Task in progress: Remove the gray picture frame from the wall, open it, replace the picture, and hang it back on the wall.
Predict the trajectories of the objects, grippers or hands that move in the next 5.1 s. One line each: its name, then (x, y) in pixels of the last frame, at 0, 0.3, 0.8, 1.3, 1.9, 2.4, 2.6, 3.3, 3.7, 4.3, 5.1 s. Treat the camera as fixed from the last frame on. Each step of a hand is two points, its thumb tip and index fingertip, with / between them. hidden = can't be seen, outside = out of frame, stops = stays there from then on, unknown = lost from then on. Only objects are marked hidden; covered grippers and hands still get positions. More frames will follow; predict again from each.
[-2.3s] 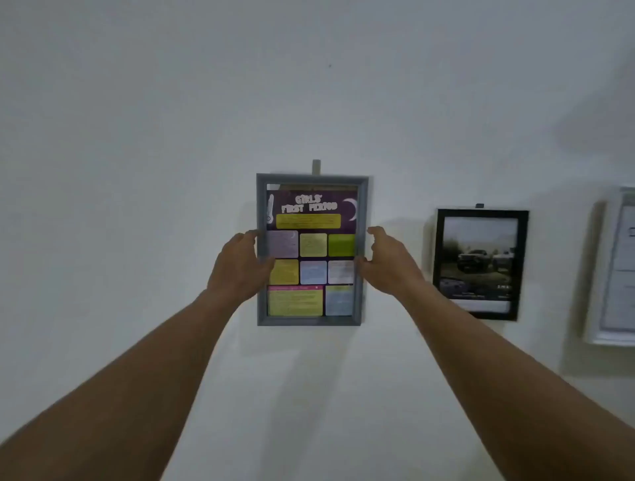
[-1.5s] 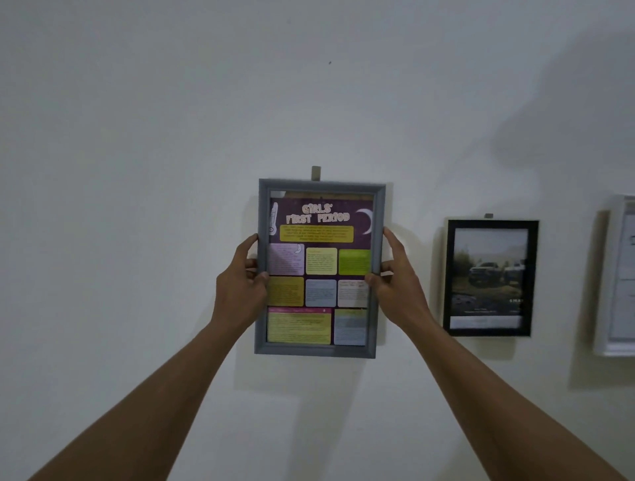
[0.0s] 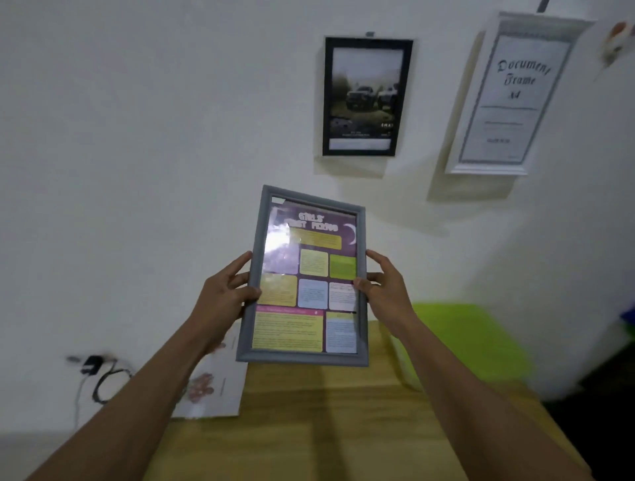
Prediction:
gray picture frame: (308, 277) (294, 339) (314, 370) (324, 384) (307, 396) (308, 400) (310, 395) stops
stained brown backing board: hidden hidden hidden (324, 383) (307, 394) (307, 397) (308, 399) (309, 399) (308, 392) (309, 391) (314, 384)
purple infographic poster: (308, 279) (294, 340) hidden hidden hidden hidden hidden hidden hidden hidden hidden
left hand: (257, 291)/(253, 252) (257, 348)/(253, 310) (317, 396)/(314, 357) (293, 382)/(280, 363) (283, 391)/(271, 367) (284, 395)/(276, 375) (289, 446)/(266, 393) (291, 454)/(263, 399) (293, 452)/(262, 399) (292, 452)/(261, 396) (276, 391)/(270, 378)
right hand: (359, 282)/(363, 253) (329, 331)/(332, 320) (310, 343)/(321, 328) (358, 354)/(358, 322) (339, 380)/(342, 363) (341, 383)/(346, 359) (328, 374)/(339, 350) (324, 377)/(334, 353) (325, 370)/(331, 347) (330, 368)/(331, 345) (340, 359)/(338, 341)

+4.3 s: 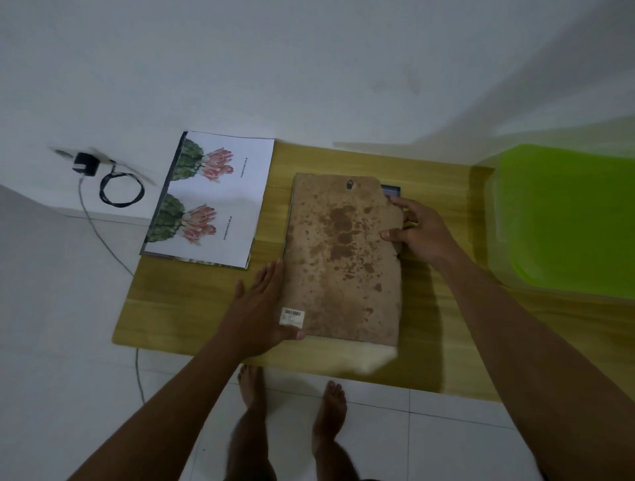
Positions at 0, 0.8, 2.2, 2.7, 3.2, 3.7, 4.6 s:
stained brown backing board: (343, 256) (353, 256) (553, 239) (576, 233) stops
left hand: (309, 333)/(275, 257) (293, 262)/(288, 237) (509, 242)/(503, 183) (540, 230)/(526, 187) (506, 236)/(479, 204) (338, 274)/(331, 256) (317, 274)/(308, 256)
right hand: (381, 234)/(389, 198) (401, 227)/(403, 196) (605, 243)/(623, 213) (628, 241)/(627, 228) (617, 239)/(607, 232) (400, 268)/(401, 255) (369, 274)/(378, 258)

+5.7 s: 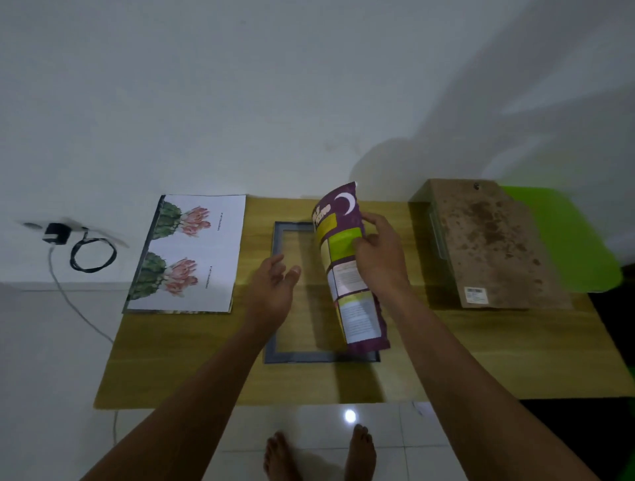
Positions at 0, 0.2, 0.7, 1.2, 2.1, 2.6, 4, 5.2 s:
purple infographic poster: (349, 267) (361, 275) (387, 340) (431, 378) (450, 362) stops
pink flower print on white paper: (189, 253) (189, 253) (189, 253) (189, 253) (189, 253) (189, 253) (188, 253) (201, 203)
left hand: (297, 266)/(283, 254) (318, 272)/(311, 257) (357, 338)/(339, 295) (407, 374)/(398, 342) (433, 353)/(414, 328) (287, 306)/(270, 296) (145, 272)/(137, 251) (172, 204)/(190, 205)
right hand: (361, 239)/(356, 214) (393, 245)/(394, 216) (448, 330)/(447, 296) (490, 368)/(484, 342) (472, 352)/(474, 325) (341, 296)/(340, 283) (217, 262)/(235, 244) (241, 179)/(231, 166)

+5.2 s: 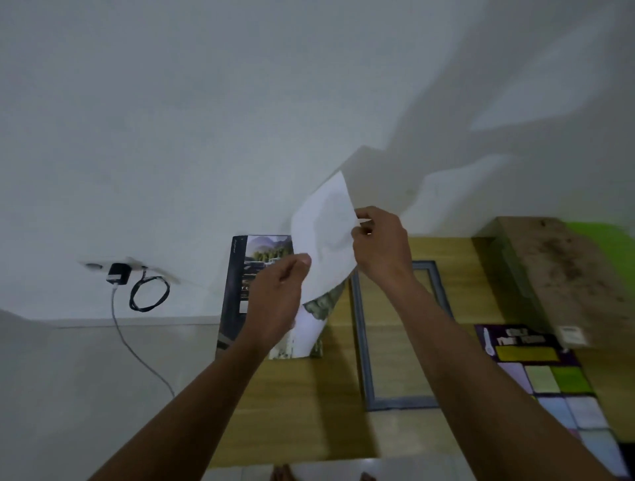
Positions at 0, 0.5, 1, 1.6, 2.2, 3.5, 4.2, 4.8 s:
stained brown backing board: (568, 280) (568, 280) (568, 280) (568, 280) (568, 280) (550, 284) (409, 322) (399, 325)
pink flower print on white paper: (322, 253) (407, 315) (416, 333) (411, 331) (412, 328) (412, 328) hidden hidden
left hand: (306, 258)/(314, 256) (371, 305)/(363, 274) (384, 328)/(378, 301) (400, 340)/(378, 301) (420, 317)/(397, 292) (543, 304)/(526, 272) (392, 357)/(374, 323) (376, 356)/(366, 321)
right hand: (361, 230)/(348, 216) (455, 285)/(455, 262) (449, 318)/(449, 300) (428, 325)/(428, 297) (450, 308)/(450, 284) (610, 309)/(626, 288) (455, 349)/(457, 313) (439, 348)/(452, 310)

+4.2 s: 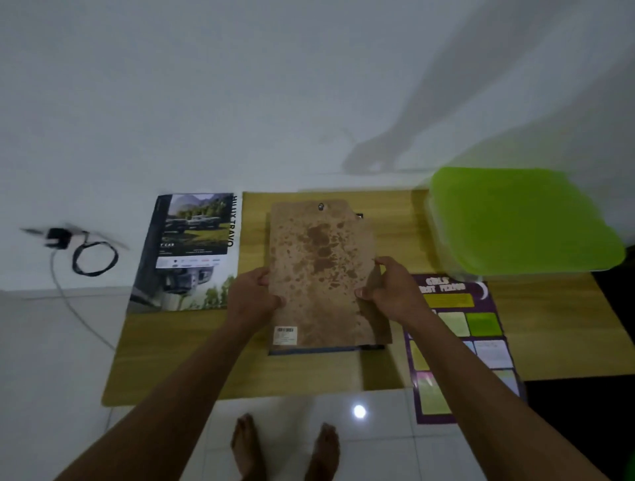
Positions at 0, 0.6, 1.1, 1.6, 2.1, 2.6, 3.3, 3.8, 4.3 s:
left hand: (283, 301)/(274, 271) (278, 303)/(275, 272) (293, 307)/(279, 279) (303, 310)/(296, 269) (321, 302)/(293, 255) (329, 306)/(302, 252) (318, 287)/(308, 223) (311, 284)/(300, 224) (317, 306)/(291, 253)
right hand: (350, 293)/(371, 263) (348, 296)/(368, 260) (352, 305)/(361, 272) (338, 313)/(358, 261) (346, 295)/(363, 254) (348, 294)/(359, 257) (333, 277)/(350, 226) (332, 280)/(348, 226) (342, 291)/(365, 251)

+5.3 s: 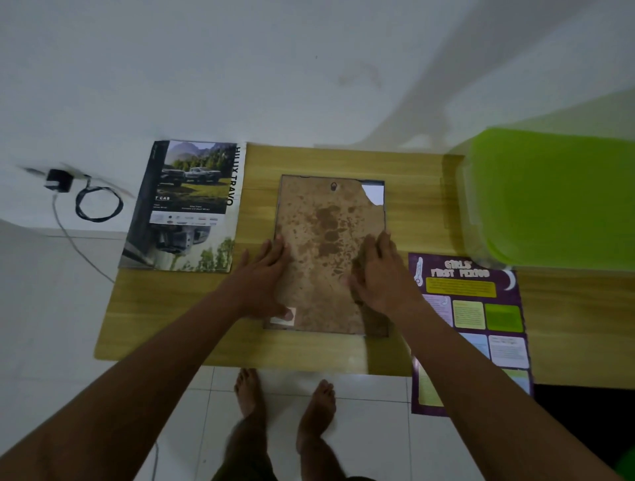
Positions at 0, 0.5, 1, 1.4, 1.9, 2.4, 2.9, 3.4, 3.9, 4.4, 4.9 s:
gray picture frame: (328, 254) (328, 254) (326, 252) (325, 211) (378, 127) (241, 41) hidden hidden hidden hidden hidden
stained brown backing board: (328, 254) (327, 253) (326, 252) (324, 211) hidden hidden hidden hidden hidden hidden hidden
pink flower print on white paper: hidden hidden hidden hidden (369, 120) (234, 35) hidden hidden hidden hidden hidden
left hand: (296, 313)/(288, 242) (296, 284)/(285, 237) (292, 262)/(276, 236) (287, 237)/(269, 175) (351, 248)/(348, 164) outside unknown
right hand: (340, 276)/(370, 233) (342, 281)/(376, 229) (346, 279)/(378, 233) (351, 236)/(371, 206) (380, 97)/(397, 95) outside unknown

